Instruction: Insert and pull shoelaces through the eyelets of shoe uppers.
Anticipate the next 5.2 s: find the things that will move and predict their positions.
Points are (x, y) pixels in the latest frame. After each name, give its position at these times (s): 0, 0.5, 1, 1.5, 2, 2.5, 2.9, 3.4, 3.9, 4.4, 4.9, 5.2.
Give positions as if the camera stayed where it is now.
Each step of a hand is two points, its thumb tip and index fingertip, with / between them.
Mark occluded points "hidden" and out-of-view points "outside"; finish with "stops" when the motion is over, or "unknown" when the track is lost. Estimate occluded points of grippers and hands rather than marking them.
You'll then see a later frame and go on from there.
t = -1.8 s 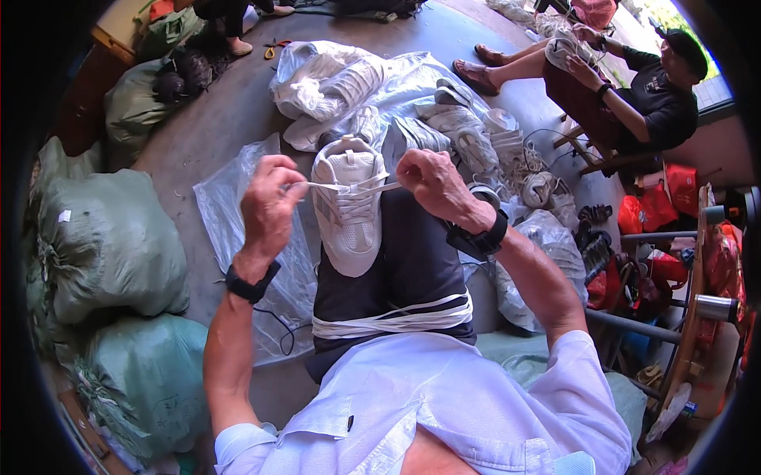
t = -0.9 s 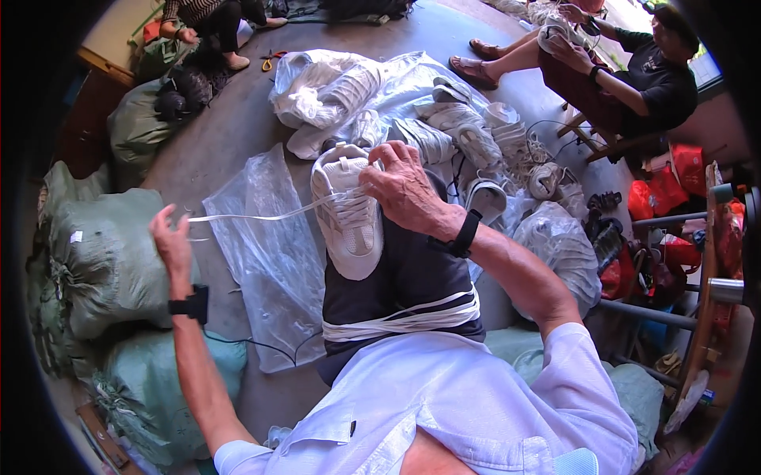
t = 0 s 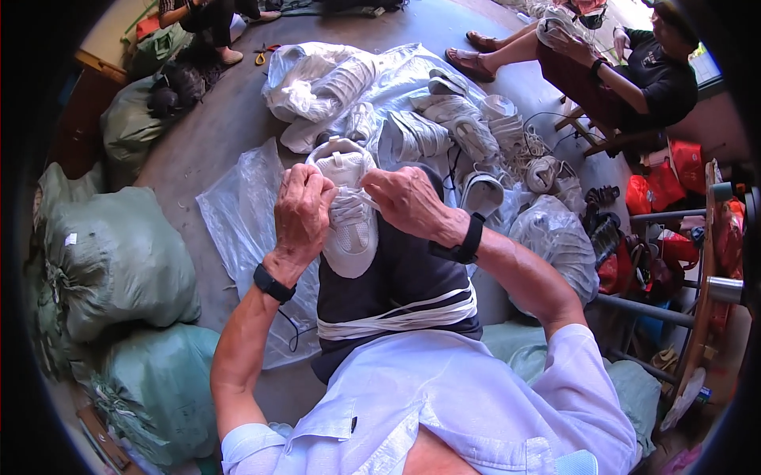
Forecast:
left hand: (333, 188)/(327, 189) (335, 197)/(327, 183) (334, 191)/(330, 186) (330, 188)/(327, 195) (319, 194)/(315, 196) (305, 208)/(313, 217) (296, 197)/(307, 199) (184, 241)/(191, 233) (164, 269)/(163, 263) (153, 278)/(152, 269) (192, 230)/(191, 221) (290, 193)/(301, 195)
right hand: (374, 194)/(375, 190) (360, 193)/(363, 188) (361, 187)/(364, 183) (366, 180)/(368, 176) (429, 166)/(436, 166) (540, 158)/(539, 159) (556, 150)/(550, 148) (585, 138)/(580, 131) (396, 168)/(391, 166) (378, 186)/(381, 182) stops

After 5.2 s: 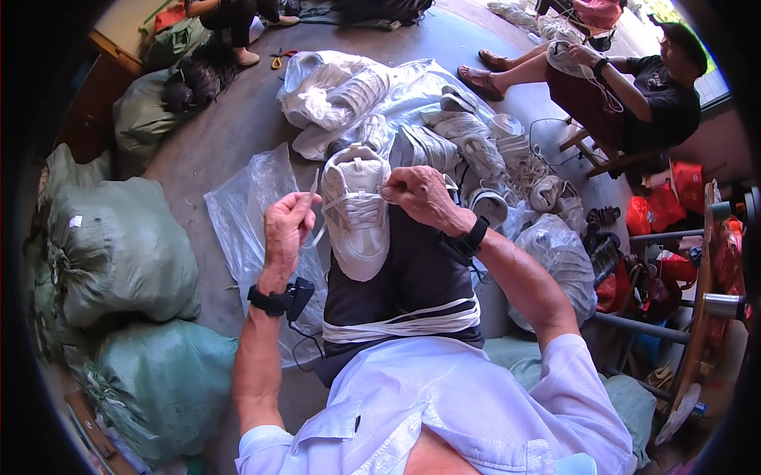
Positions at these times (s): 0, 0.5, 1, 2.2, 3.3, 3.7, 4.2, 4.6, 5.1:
white flat shoelace: (357, 198) (360, 198) (362, 199) (364, 210) (354, 210) (366, 198) (384, 190) (365, 200) (367, 197)
left hand: (307, 195)/(317, 198) (331, 204)/(332, 207) (334, 203)/(332, 208) (348, 199)/(340, 199) (342, 164)/(349, 167) (346, 164)/(351, 166) (341, 169)/(346, 172) (343, 162)/(348, 165) (259, 158)/(260, 155)
right hand: (388, 192)/(393, 189) (389, 193)/(394, 190) (388, 194)/(393, 190) (386, 197)/(387, 191) (369, 190)/(362, 185) (516, 127)/(519, 128) (556, 145)/(556, 148) (418, 190)/(422, 188) (417, 215)/(422, 206)

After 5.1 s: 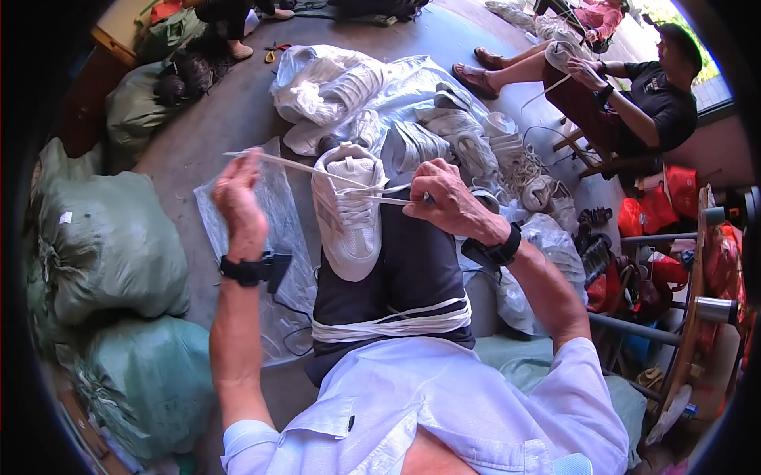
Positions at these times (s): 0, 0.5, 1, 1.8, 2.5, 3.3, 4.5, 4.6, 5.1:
left hand: (248, 155)/(249, 151) (125, 204)/(128, 203) (136, 205)/(139, 208) (158, 222)/(164, 218) (179, 212)/(184, 206) (300, 188)/(303, 192) (326, 187)/(324, 195) (326, 187)/(321, 182) (327, 198)/(331, 191)
right hand: (407, 213)/(412, 205) (373, 197)/(367, 185) (424, 189)/(424, 182) (539, 152)/(535, 145) (413, 166)/(414, 162) (379, 186)/(381, 185) (384, 187)/(383, 181) (381, 187)/(380, 174) (377, 189)/(380, 181)

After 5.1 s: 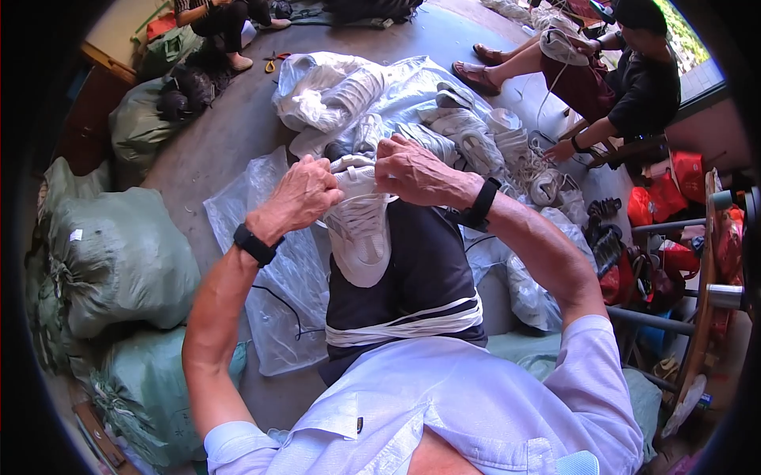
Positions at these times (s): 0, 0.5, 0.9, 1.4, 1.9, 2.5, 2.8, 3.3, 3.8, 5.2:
white flat shoelace: (359, 209) (364, 205) (354, 208) (364, 198) (361, 195) (363, 195) (363, 194) (359, 196) (359, 197) (354, 211)
left hand: (335, 204)/(338, 196) (357, 174)/(359, 170) (332, 163)/(342, 163) (332, 164)/(342, 164) (324, 183)/(328, 177) (226, 219)/(231, 212) (214, 214)/(221, 205) (224, 206)/(230, 197) (242, 197)/(246, 188) (329, 196)/(331, 205)
right hand: (384, 192)/(386, 184) (329, 157)/(334, 150) (353, 189)/(349, 184) (445, 139)/(444, 137) (467, 143)/(467, 142) (486, 112)/(474, 122) (484, 101)/(474, 107) (411, 158)/(406, 156) (397, 181)/(395, 179) (350, 183)/(346, 183)

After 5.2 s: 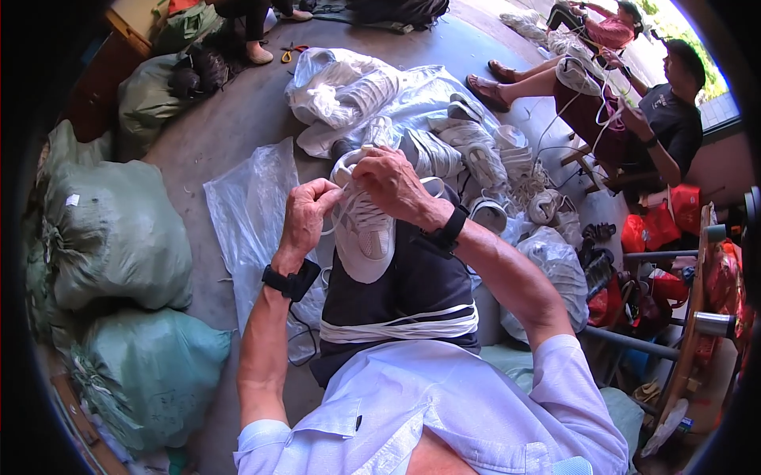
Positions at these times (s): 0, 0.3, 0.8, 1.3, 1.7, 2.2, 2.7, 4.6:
white sneaker upper: (364, 218) (363, 219) (361, 218) (362, 216) (362, 216) (368, 217) (364, 220) (385, 236)
white flat shoelace: (363, 209) (363, 210) (364, 201) (368, 199) (367, 198) (379, 200) (382, 190) (388, 180)
left hand: (340, 191)/(340, 200) (340, 184)/(339, 196) (332, 178)/(332, 180) (319, 190)/(330, 188) (314, 187)/(323, 185) (357, 198)/(358, 178) (373, 201)/(371, 193) (275, 182)/(292, 161)
right hand: (362, 180)/(358, 180) (359, 182)/(354, 182) (377, 168)/(371, 168) (409, 159)/(404, 154) (387, 180)/(388, 177) (383, 176)/(384, 174) (387, 132)/(389, 141) (395, 173)/(399, 173)

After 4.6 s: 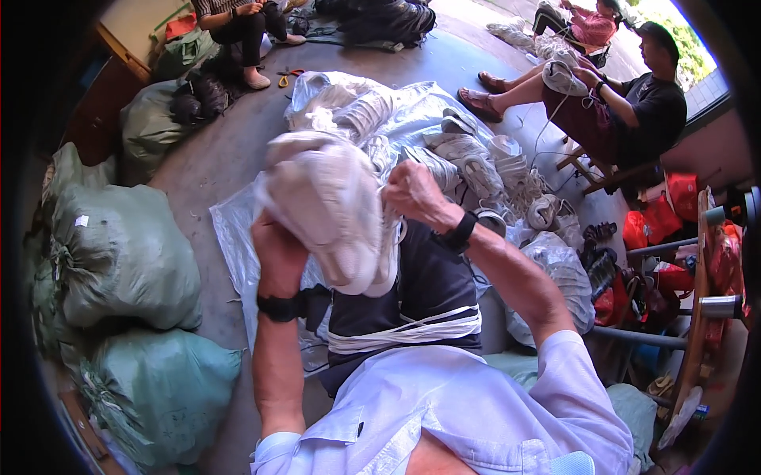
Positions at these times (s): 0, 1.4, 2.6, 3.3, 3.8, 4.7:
white sneaker upper: (326, 209) (357, 230) (359, 225) stops
white flat shoelace: hidden hidden (380, 331) (423, 278) (427, 259) (384, 279)
left hand: (278, 203)/(294, 182) (371, 245)/(325, 197) (377, 296)/(376, 279) (394, 294)/(396, 305) (360, 290)/(361, 303) (382, 276)/(383, 285)
right hand: (391, 189)/(396, 189) (396, 308)/(404, 298) (410, 330)/(407, 325) (454, 261)/(449, 246) (518, 213)/(515, 198) (390, 279)/(390, 275)

